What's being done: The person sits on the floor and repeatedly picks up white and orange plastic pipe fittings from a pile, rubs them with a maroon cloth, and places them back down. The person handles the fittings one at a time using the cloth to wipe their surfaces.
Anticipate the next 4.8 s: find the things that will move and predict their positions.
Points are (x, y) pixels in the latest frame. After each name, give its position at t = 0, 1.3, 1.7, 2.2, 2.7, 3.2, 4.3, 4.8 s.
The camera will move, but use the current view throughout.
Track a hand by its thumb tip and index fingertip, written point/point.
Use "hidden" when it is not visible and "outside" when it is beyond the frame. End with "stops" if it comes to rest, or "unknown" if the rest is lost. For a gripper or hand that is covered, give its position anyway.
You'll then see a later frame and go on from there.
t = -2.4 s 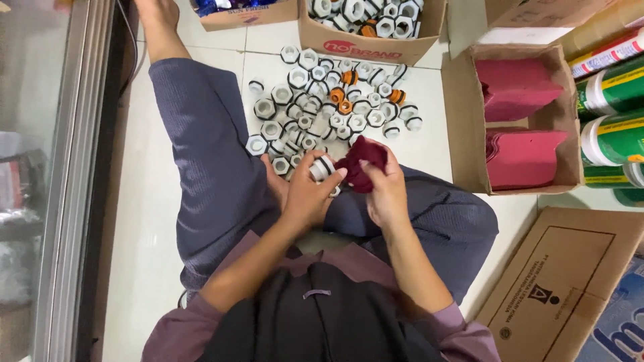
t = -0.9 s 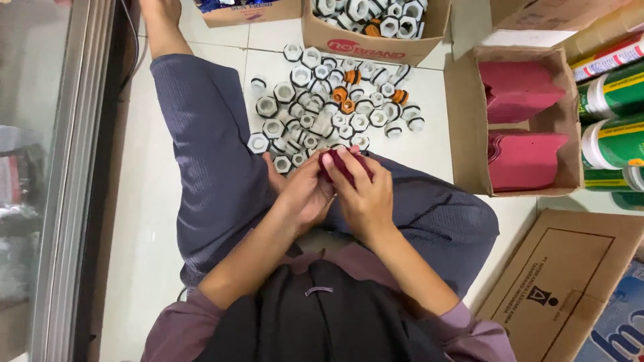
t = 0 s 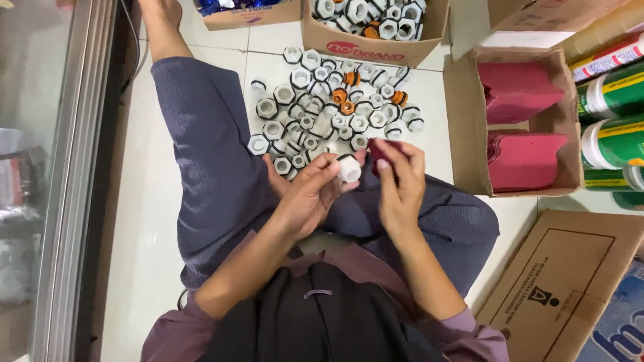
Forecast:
maroon cloth: (382, 154) (366, 158) (378, 167) (372, 174) (370, 178) (388, 182) (349, 172) (368, 167)
white pipe fitting with black ring: (348, 169) (344, 173) (353, 57) hidden hidden hidden hidden hidden
white pipe fitting with black ring: (336, 190) (336, 190) (336, 190) (336, 190) (336, 190) hidden (331, 158) (347, 173)
left hand: (338, 163)/(343, 164) (337, 157)/(347, 157) (340, 56)/(347, 63) (371, 154)/(364, 148) (353, 163)/(345, 164) (339, 190)/(339, 184) (321, 151)/(326, 155) (333, 161)/(339, 165)
right hand: (379, 165)/(375, 144) (366, 171)/(355, 152) (384, 163)/(369, 156) (372, 166)/(369, 159) (380, 163)/(367, 166) (381, 174)/(385, 168) (343, 183)/(334, 170) (370, 163)/(366, 152)

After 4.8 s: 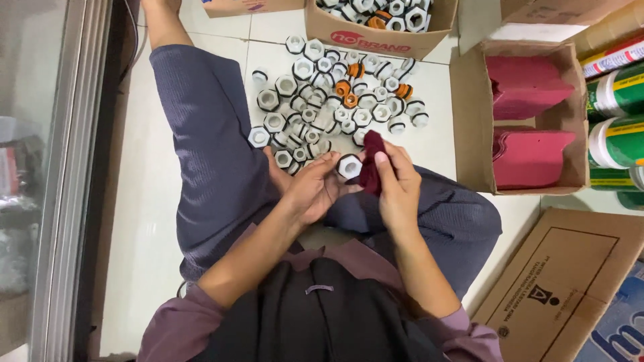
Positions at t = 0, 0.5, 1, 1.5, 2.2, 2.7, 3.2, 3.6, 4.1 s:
maroon cloth: (371, 161) (355, 152) (363, 152) (365, 159) (355, 161) (368, 162) (352, 160) (382, 154) (370, 143)
white pipe fitting with black ring: (349, 167) (347, 165) (345, 163) (355, 150) (351, 153) (348, 154) (333, 152) (323, 150) (343, 160)
left hand: (335, 155)/(341, 158) (329, 146)/(337, 148) (344, 157)/(350, 164) (342, 148)/(348, 147) (337, 151)/(341, 159) (344, 154)/(350, 132) (328, 144)/(348, 150) (315, 129)/(321, 164) (338, 136)/(343, 165)
right hand: (373, 157)/(369, 145) (354, 169)/(346, 153) (358, 170)/(351, 150) (369, 162)/(373, 137) (341, 172)/(352, 147) (353, 166)/(362, 157) (340, 179)/(334, 155) (376, 171)/(356, 162) (367, 162)/(353, 143)

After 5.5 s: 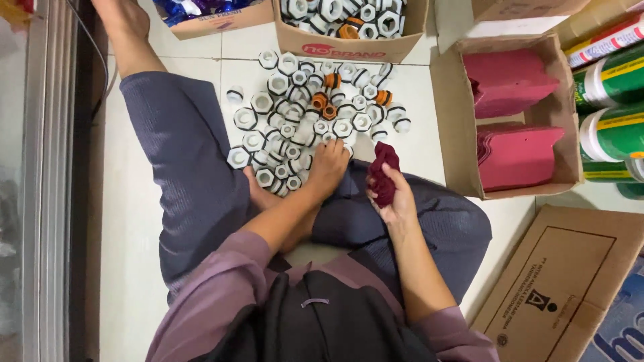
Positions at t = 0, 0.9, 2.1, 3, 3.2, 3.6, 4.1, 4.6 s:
maroon cloth: (383, 173) (334, 177) (323, 177) (305, 187) (318, 178) (318, 185) (312, 179) (331, 183)
large white pipe fitting with black ring: (343, 150) (297, 169) (313, 186) (311, 183) (311, 182) (295, 173) (302, 177) (308, 181)
left hand: (342, 153)/(342, 157) (281, 148)/(299, 170) (306, 168)/(322, 170) (300, 165)/(321, 164) (297, 164)/(319, 164) (292, 163)/(297, 165) (295, 159)/(322, 162) (297, 155)/(320, 160)
right hand: (384, 167)/(383, 163) (345, 188)/(334, 172) (305, 196)/(319, 172) (302, 204)/(297, 184) (318, 193)/(316, 174) (321, 199)/(312, 188) (320, 200)/(306, 180) (331, 190)/(315, 172)

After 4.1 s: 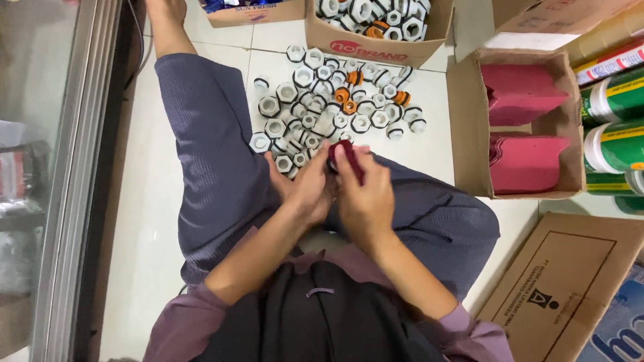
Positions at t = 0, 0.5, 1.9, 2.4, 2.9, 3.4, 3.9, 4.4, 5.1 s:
maroon cloth: (345, 159) (364, 162) (355, 185) (355, 165) (359, 163) (363, 172) (391, 172) (399, 167) (395, 171)
left hand: (327, 142)/(350, 148) (330, 138)/(350, 145) (319, 139)/(334, 148) (337, 149)/(343, 158) (332, 141)/(342, 149) (336, 138)/(342, 149) (323, 141)/(335, 154) (370, 18)/(377, 10) (360, 138)/(357, 137)
right hand: (351, 180)/(340, 159) (364, 169)/(351, 151) (342, 189)/(344, 168) (350, 177)/(339, 157) (343, 180)/(341, 154) (358, 184)/(343, 176) (397, 167)/(387, 153) (397, 166)/(387, 154) (399, 158)/(392, 161)

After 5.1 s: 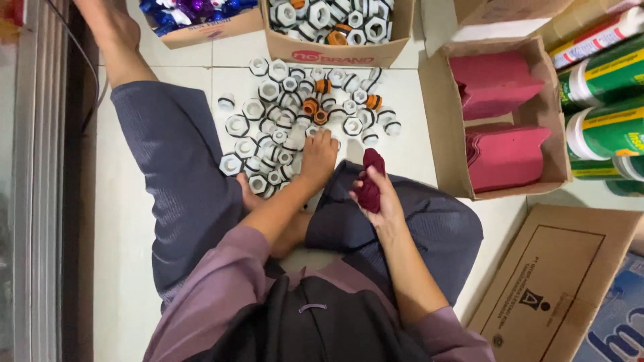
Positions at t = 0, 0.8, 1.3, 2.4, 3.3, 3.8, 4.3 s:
maroon cloth: (370, 180) (334, 179) (311, 171) (324, 203) (315, 184) (306, 201) (308, 194)
large white pipe fitting with black ring: (331, 138) (300, 162) (311, 179) (297, 188) (298, 185) (301, 175) hidden
left hand: (334, 146)/(332, 145) (288, 148)/(314, 152) (298, 156)/(320, 157) (278, 155)/(296, 163) (289, 157)/(311, 171) (284, 154)/(313, 166) (287, 156)/(320, 174)
right hand: (373, 167)/(366, 169) (328, 195)/(319, 177) (315, 186)/(309, 162) (310, 195)/(314, 172) (317, 190)/(316, 178) (306, 219)/(288, 203) (310, 199)/(297, 191)

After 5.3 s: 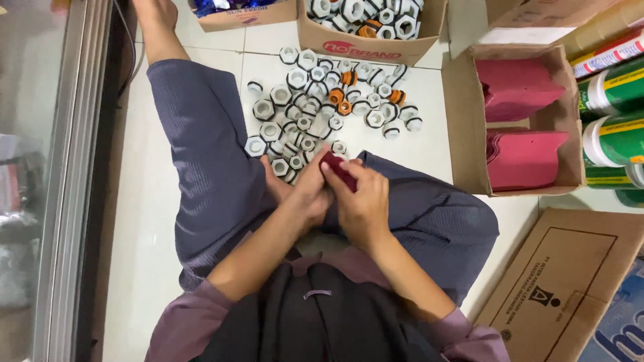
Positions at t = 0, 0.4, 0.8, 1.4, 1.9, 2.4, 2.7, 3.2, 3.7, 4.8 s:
maroon cloth: (339, 170) (370, 181) (387, 167) (380, 173) (342, 155) (340, 162) (328, 159) (329, 148) (358, 168) (339, 155)
small white pipe fitting with black ring: (339, 148) (339, 148) (339, 148) hidden hidden (330, 165) (332, 165) (336, 165) (339, 165) hidden
left hand: (321, 144)/(340, 156) (355, 88)/(345, 75) (362, 79)/(365, 89) (337, 144)/(340, 145) (345, 152)/(348, 151) (327, 148)/(342, 153) (330, 152)/(338, 160) (330, 136)/(346, 147) (336, 146)/(350, 148) (331, 143)/(344, 147)
right hand: (347, 184)/(337, 168) (369, 174)/(369, 158) (384, 166)/(389, 153) (386, 161)/(376, 161) (340, 176)/(338, 153) (348, 171)/(335, 153) (334, 181)/(327, 159) (330, 175)/(327, 150) (341, 171)/(349, 153) (341, 173)/(329, 151)

